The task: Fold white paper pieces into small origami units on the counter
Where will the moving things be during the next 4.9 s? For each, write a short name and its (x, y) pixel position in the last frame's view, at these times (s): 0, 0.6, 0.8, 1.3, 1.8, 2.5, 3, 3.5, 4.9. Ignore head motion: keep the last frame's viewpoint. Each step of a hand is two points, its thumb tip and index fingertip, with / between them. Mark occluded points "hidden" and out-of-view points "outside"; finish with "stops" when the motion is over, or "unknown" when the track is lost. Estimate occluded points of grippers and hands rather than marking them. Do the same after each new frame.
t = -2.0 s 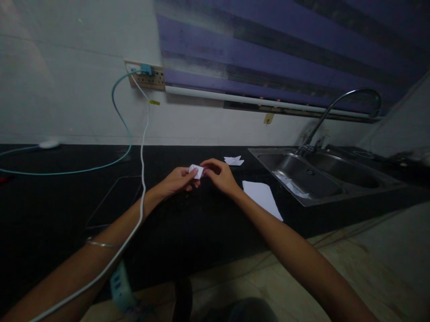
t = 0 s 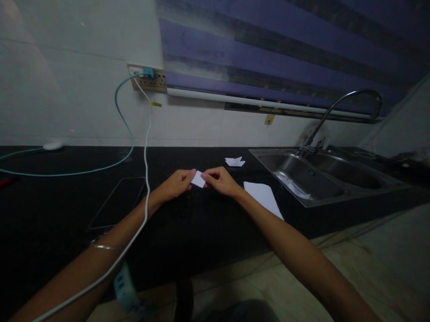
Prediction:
small white origami boat: (198, 179) (199, 181) (199, 179) (200, 165) (196, 168) (198, 174) (200, 175) (203, 176) (202, 180)
left hand: (198, 172)/(195, 186) (201, 176)/(197, 186) (200, 173)/(195, 185) (191, 161)/(195, 165) (200, 169)/(203, 176) (200, 174)/(195, 184) (195, 165)/(193, 188) (198, 175)/(195, 186) (201, 179)/(198, 189)
right hand: (201, 176)/(205, 186) (200, 177)/(200, 180) (202, 175)/(200, 177) (209, 164)/(210, 163) (206, 168)/(208, 165) (201, 176)/(202, 176) (204, 176)/(204, 176) (204, 177)/(204, 176) (207, 181)/(203, 182)

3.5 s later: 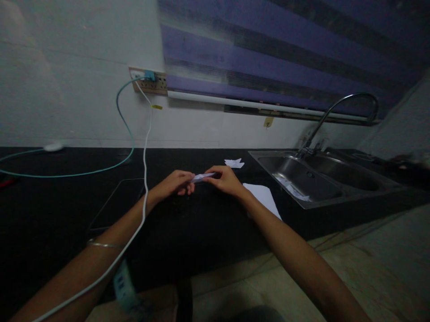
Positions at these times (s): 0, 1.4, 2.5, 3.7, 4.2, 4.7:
small white origami boat: (202, 177) (201, 181) (235, 165) stops
left hand: (198, 176)/(195, 187) (201, 180)/(198, 190) (203, 181)/(202, 189) (202, 182)/(201, 190) (203, 184)/(203, 191) (209, 183)/(205, 188)
right hand: (204, 178)/(204, 177) (206, 182)/(203, 183) (240, 165)/(236, 166) (252, 211)/(258, 200) (272, 211)/(278, 190) unknown

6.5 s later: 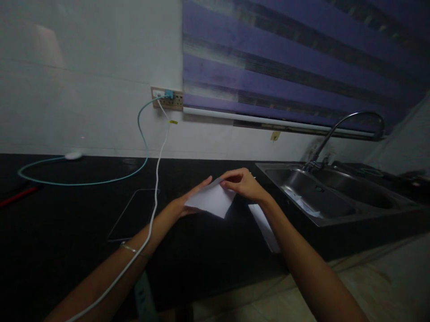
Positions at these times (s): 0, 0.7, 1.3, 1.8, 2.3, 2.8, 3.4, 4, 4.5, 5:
white paper sheet: (212, 199) (208, 186) (212, 184) (212, 184) (212, 189) (214, 188) (214, 188) (214, 182) stops
left hand: (213, 183)/(222, 188) (213, 180)/(211, 186) (216, 182)/(213, 187) (215, 181)/(213, 185) (211, 175)/(210, 184) (205, 176)/(206, 188) (208, 182)/(205, 194) (211, 184)/(205, 198) (209, 182)/(208, 187) (201, 175)/(206, 174)
right hand: (222, 184)/(219, 182) (213, 183)/(214, 188) (218, 177)/(219, 184) (219, 175)/(218, 183) (214, 181)/(218, 191) (217, 178)/(216, 186) (217, 178)/(216, 184) (216, 178)/(219, 185) (217, 177)/(224, 185) (219, 180)/(214, 176)

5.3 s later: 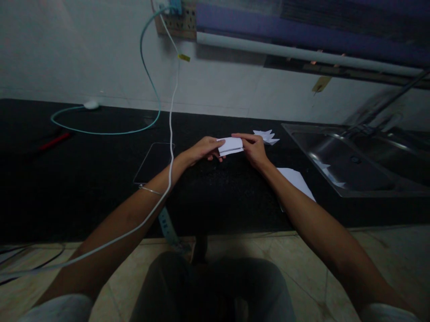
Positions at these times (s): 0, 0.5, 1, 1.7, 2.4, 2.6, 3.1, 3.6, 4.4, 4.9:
left hand: (228, 141)/(228, 149) (229, 144)/(226, 147) (229, 139)/(222, 155) (219, 142)/(225, 136) (221, 131)/(226, 140) (227, 140)/(225, 148) (228, 144)/(225, 152) (224, 138)/(221, 149) stops
right hand: (238, 139)/(234, 136) (231, 143)/(230, 138) (232, 144)/(231, 137) (233, 143)/(232, 139) (235, 140)/(235, 135) (233, 142)/(235, 136) (231, 141)/(229, 146) (231, 141)/(229, 150) (235, 141)/(232, 145) (232, 142)/(230, 139)

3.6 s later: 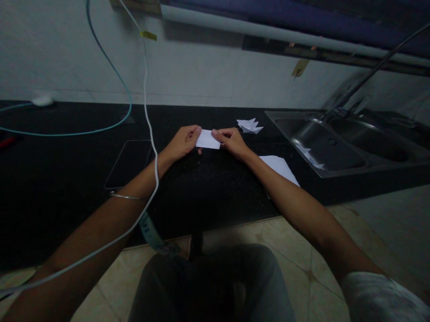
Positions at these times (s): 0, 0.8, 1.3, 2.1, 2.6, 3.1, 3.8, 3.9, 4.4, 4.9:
white paper sheet: (208, 139) (209, 137) (207, 140) (210, 134) (210, 135) (217, 136) (220, 137) (220, 137) (217, 130) (216, 128)
left hand: (205, 129)/(203, 141) (206, 128)/(205, 142) (206, 128)/(204, 145) (209, 133)/(212, 134) (204, 133)/(209, 136) (217, 135)/(217, 146) (217, 139)/(219, 150) (217, 139)/(219, 150) (213, 133)/(217, 142) (213, 132)/(206, 148)
right hand: (213, 132)/(212, 143) (217, 132)/(215, 137) (214, 133)/(212, 131) (211, 136)/(207, 135) (211, 134)/(213, 137) (215, 126)/(217, 130) (216, 126)/(220, 128) (215, 127)/(221, 128) (212, 130)/(215, 124) (217, 125)/(215, 127)

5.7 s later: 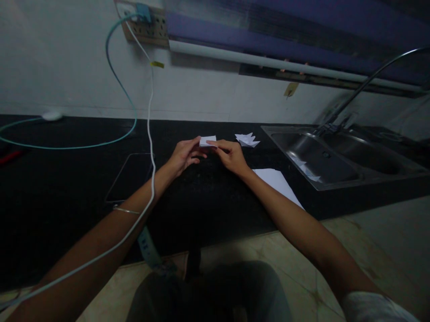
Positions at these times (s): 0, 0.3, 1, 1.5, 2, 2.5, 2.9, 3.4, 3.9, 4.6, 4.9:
white paper sheet: (208, 141) (205, 145) (208, 153) (211, 152) (207, 154) stops
left hand: (200, 138)/(205, 144) (202, 144)/(202, 149) (203, 143)/(204, 148) (205, 145)/(207, 148) (203, 148)/(205, 149) (202, 148)/(204, 149) (203, 145)/(205, 149) (207, 147)/(207, 148) (208, 145)/(207, 151) (205, 143)/(199, 160) (209, 148)/(201, 165)
right hand: (213, 149)/(206, 143) (213, 153)/(207, 137) (213, 147)/(210, 144) (215, 147)/(209, 144) (211, 155)/(203, 152) (209, 159)/(201, 156) (210, 160)/(202, 157) (209, 150)/(209, 150) (209, 151)/(209, 155) (209, 157)/(206, 157) (210, 155)/(206, 157)

